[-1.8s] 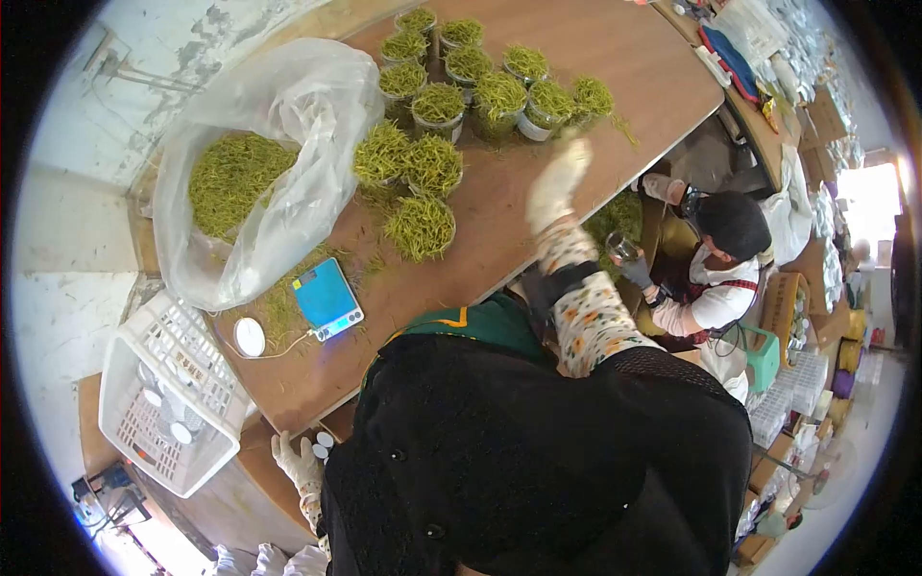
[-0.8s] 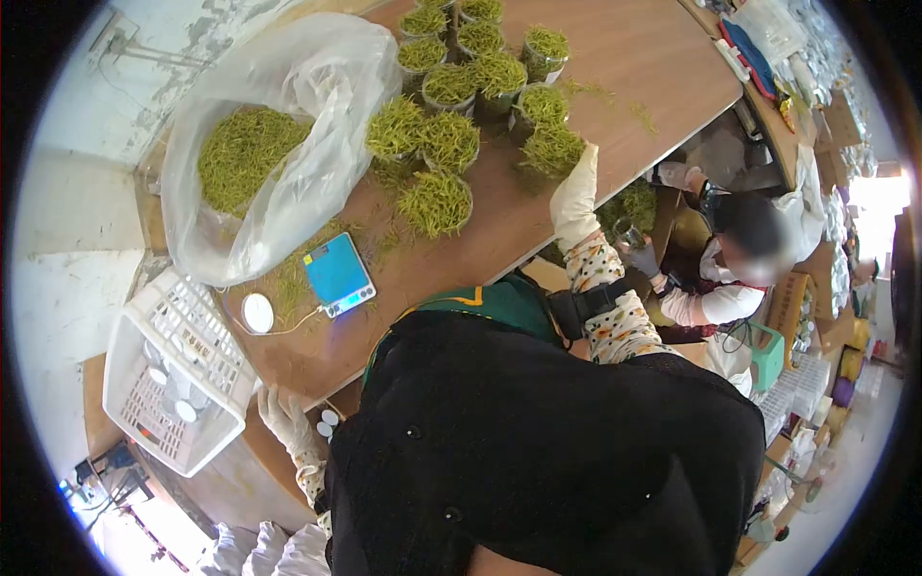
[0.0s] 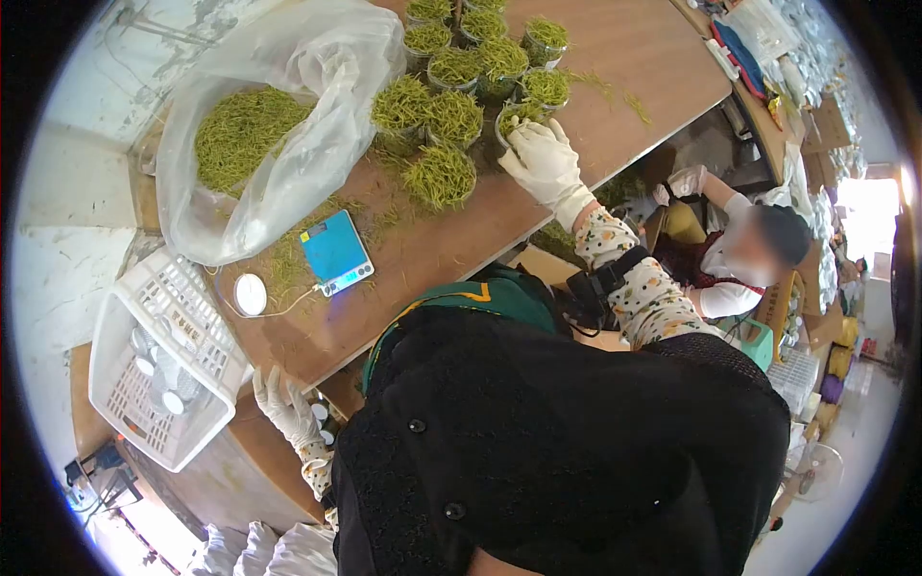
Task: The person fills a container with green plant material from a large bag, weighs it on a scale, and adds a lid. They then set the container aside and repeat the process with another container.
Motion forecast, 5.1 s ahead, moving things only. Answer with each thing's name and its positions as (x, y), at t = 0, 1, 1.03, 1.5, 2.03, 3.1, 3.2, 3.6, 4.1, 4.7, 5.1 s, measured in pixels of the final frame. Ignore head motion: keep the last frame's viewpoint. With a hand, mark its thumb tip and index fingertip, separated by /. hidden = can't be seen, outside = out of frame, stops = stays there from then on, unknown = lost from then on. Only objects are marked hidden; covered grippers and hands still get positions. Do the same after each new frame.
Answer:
clear jar of green strands: (520, 130) (481, 97) (453, 101) (298, 251) stops
round silver lid with white lining: (251, 294) (251, 294) (251, 294) (251, 294) (251, 294) (260, 318) (270, 320) (270, 320) (264, 320) (270, 328) (264, 322)
pinch of green plant strands: hidden hidden hidden hidden hidden hidden hidden hidden hidden (298, 91) (255, 143)
left hand: (289, 383)/(275, 370) (291, 391)/(280, 381) (291, 389)/(280, 379) (303, 375)/(292, 365) (265, 337)/(244, 330) (230, 324)/(234, 299) (240, 327)/(245, 306) (246, 325)/(248, 305) (241, 326)/(241, 307) (247, 336)/(247, 314) (238, 331)/(237, 307)
right hand: (508, 156)/(514, 138) (512, 114)/(508, 92) (484, 127)/(479, 105) (315, 260)/(296, 252) (295, 221)/(261, 216) (243, 129)/(249, 105) (270, 122)/(277, 103) (282, 129)/(289, 110) (293, 111)/(299, 107) (282, 91)/(289, 84) (250, 142)/(245, 136)

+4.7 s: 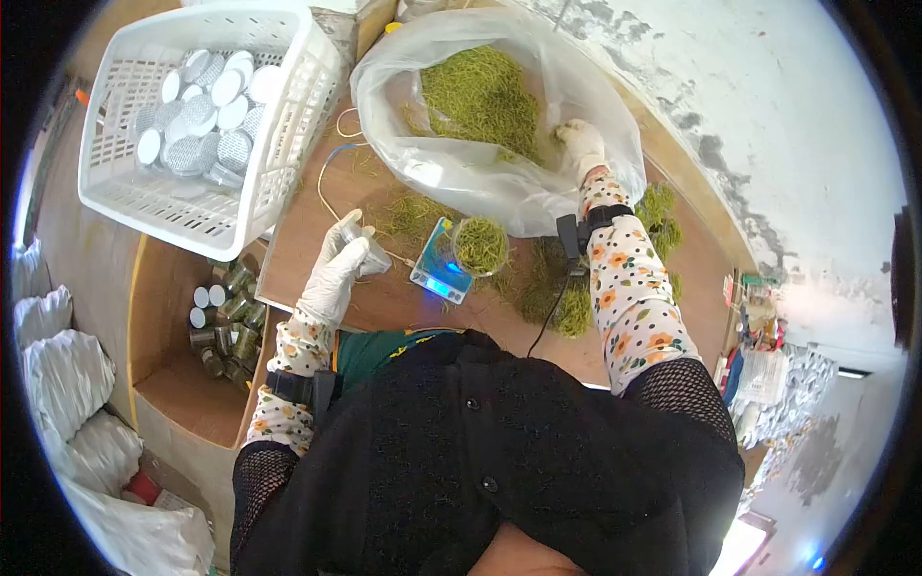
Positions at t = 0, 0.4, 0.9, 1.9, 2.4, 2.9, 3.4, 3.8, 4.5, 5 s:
clear jar of green strands: (475, 248) (475, 248) (475, 248) (475, 248) (475, 248) (475, 248) (482, 250) (488, 254) (482, 247) (490, 262)
round silver lid with white lining: (369, 253) (380, 250) (376, 259) (375, 260) (385, 252) (592, 206) (529, 240) (526, 238) (527, 235) (542, 237)
pinch of green plant strands: (556, 141) (561, 170) (483, 233) hidden hidden hidden hidden hidden hidden hidden
left hand: (360, 241)/(360, 216) (369, 234)/(370, 205) (362, 239)/(365, 212) (359, 239)/(363, 213) (368, 234)/(370, 202) (538, 225)/(550, 124) (495, 284)/(476, 189) (506, 275)/(526, 224) (491, 252)/(497, 239) (522, 217)/(539, 164)
right hand: (553, 128)/(557, 127) (563, 166)/(562, 155) (485, 238)/(483, 231) (518, 229)/(518, 218) (579, 148)/(593, 120) (607, 194)/(573, 164) (546, 219)/(527, 207) (543, 217)/(516, 208) (545, 216)/(526, 203) (556, 220)/(538, 207)

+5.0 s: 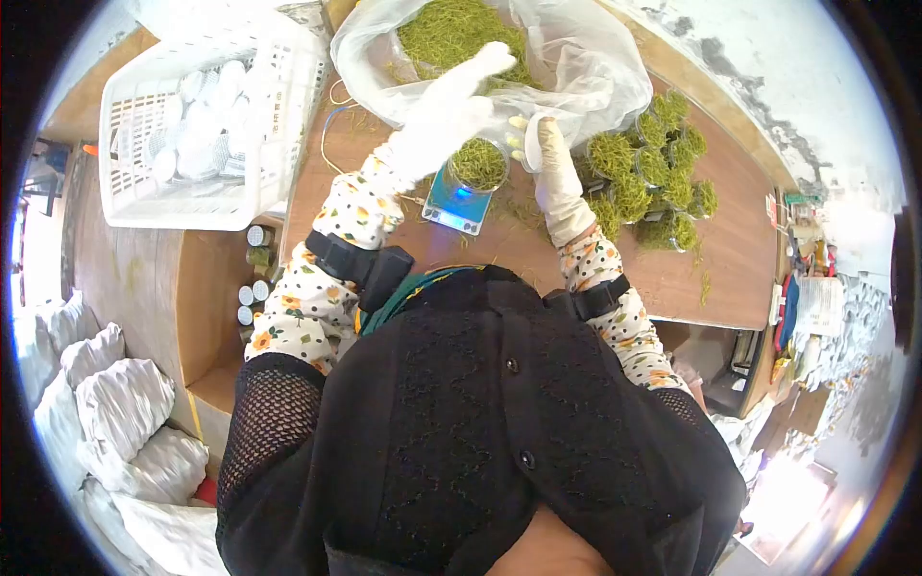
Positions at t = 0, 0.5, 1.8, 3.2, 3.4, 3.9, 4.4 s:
clear jar of green strands: (475, 167) (455, 178) (496, 95) (471, 109) (444, 131) (241, 294) hidden
round silver lid with white lining: (534, 143) (464, 153) (574, 94) (521, 91) (487, 97) (272, 288) hidden
left hand: (494, 114)/(501, 64) (482, 203)/(467, 137) (506, 105)/(452, 48) (427, 65)/(469, 80) (398, 101)/(448, 105) (235, 286)/(206, 265) (233, 153)/(227, 142)
right hand: (543, 120)/(526, 116) (444, 172)/(446, 129) (581, 83)/(558, 56) (517, 108)/(515, 53) (485, 104)/(473, 57) (480, 116)/(468, 99) (551, 151)/(550, 122)

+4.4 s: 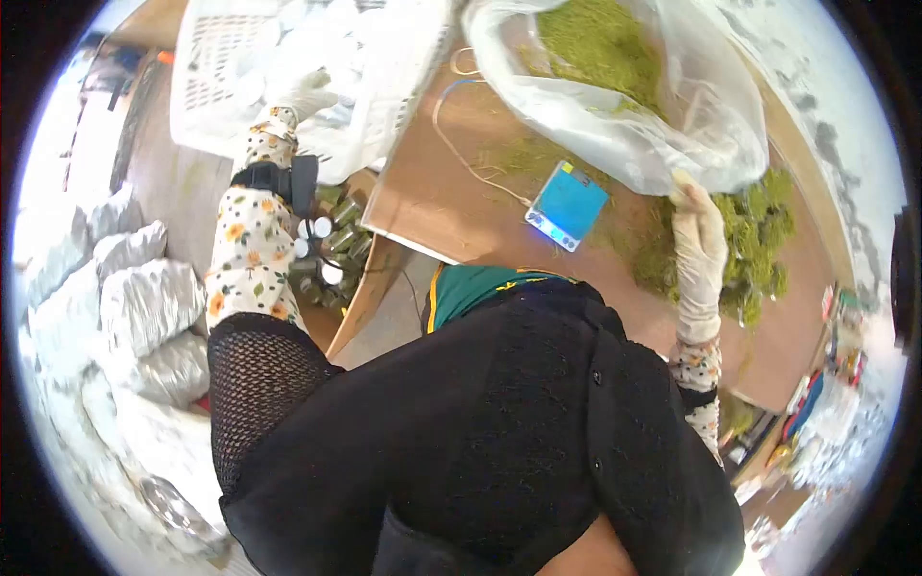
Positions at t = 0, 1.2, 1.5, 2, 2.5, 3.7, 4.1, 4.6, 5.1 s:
clear jar of green strands: hidden (683, 282) (666, 240) (587, 192) stops
round silver lid with white lining: hidden hidden hidden (372, 106) (428, 161) (429, 192) (441, 189) (645, 136) (691, 193)
left hand: (334, 97)/(328, 82) (334, 91)/(321, 88) (270, 45)/(270, 46) (346, 109)/(354, 80) (391, 163)/(416, 141) (391, 187)/(430, 164) (405, 180)/(446, 160) (637, 168)/(655, 43) (591, 200)/(584, 127)
right hand: (679, 213)/(687, 184) (669, 290)/(685, 281) (656, 256)/(677, 237) (585, 219)/(588, 188) (664, 77)/(663, 69) (661, 73)/(664, 69) (697, 89)/(696, 83) (625, 144)/(635, 60) (705, 179)/(684, 147)

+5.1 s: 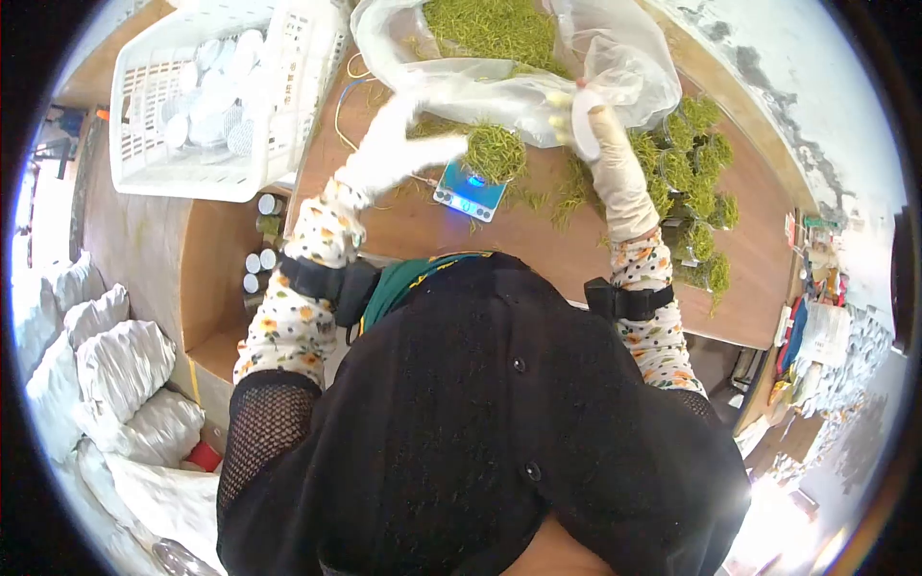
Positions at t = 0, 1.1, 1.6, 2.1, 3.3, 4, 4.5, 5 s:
clear jar of green strands: (490, 157) (499, 159) (491, 160) (493, 158) (484, 165) (484, 128) (518, 102) (457, 108)
round silver lid with white lining: (585, 124) (537, 149) (527, 147) (532, 143) (484, 146) (531, 107) (594, 90) (527, 108)
left hand: (465, 149)/(453, 86) (514, 166)/(526, 141) (506, 163)/(507, 145) (513, 146)/(510, 135) (502, 189)/(481, 127) (417, 99)/(478, 110) (499, 73)/(494, 58) (453, 128)/(420, 57)
right hand: (591, 102)/(569, 83) (535, 118)/(526, 117) (526, 122)/(515, 114) (528, 126)/(527, 110) (473, 178)/(473, 128) (508, 139)/(515, 74) (592, 82)/(583, 37) (522, 74)/(494, 64)

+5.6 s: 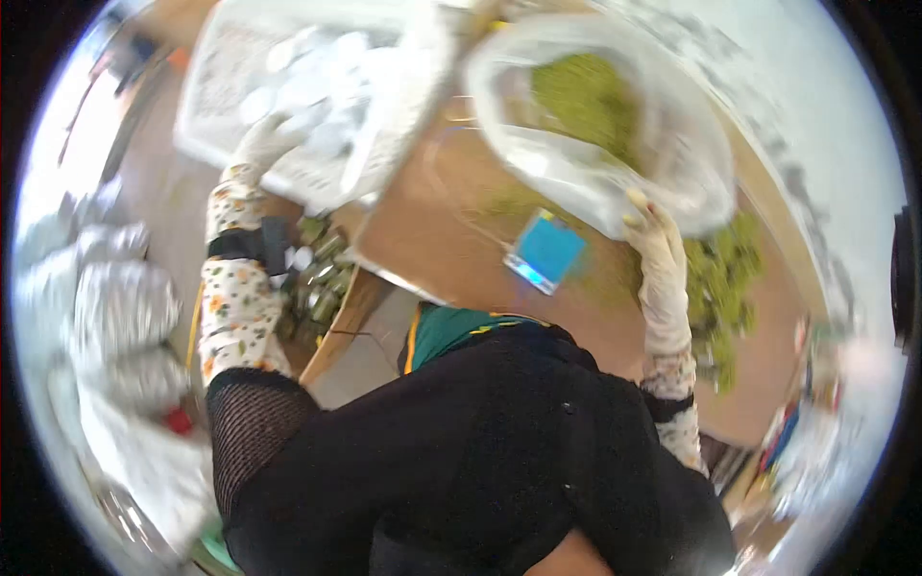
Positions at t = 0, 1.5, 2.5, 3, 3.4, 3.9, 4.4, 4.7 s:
clear jar of green strands: hidden (691, 310) (574, 239) stops
round silver lid with white lining: hidden hidden (410, 172) (465, 195) (450, 193) (445, 198) (464, 207) (460, 213)
left hand: (300, 138)/(286, 118) (323, 148)/(326, 132) (390, 164)/(387, 144) (447, 181)/(444, 166) (431, 180)/(428, 167) (429, 185)/(428, 176) (453, 192)/(451, 181) (448, 199)/(447, 189)
right hand: (652, 225)/(645, 200) (686, 317)/(705, 312) (583, 256)/(600, 227) (684, 211)/(693, 183) (650, 156)/(653, 143) (587, 241)/(581, 182) (591, 230)/(587, 216) (601, 222)/(595, 206)

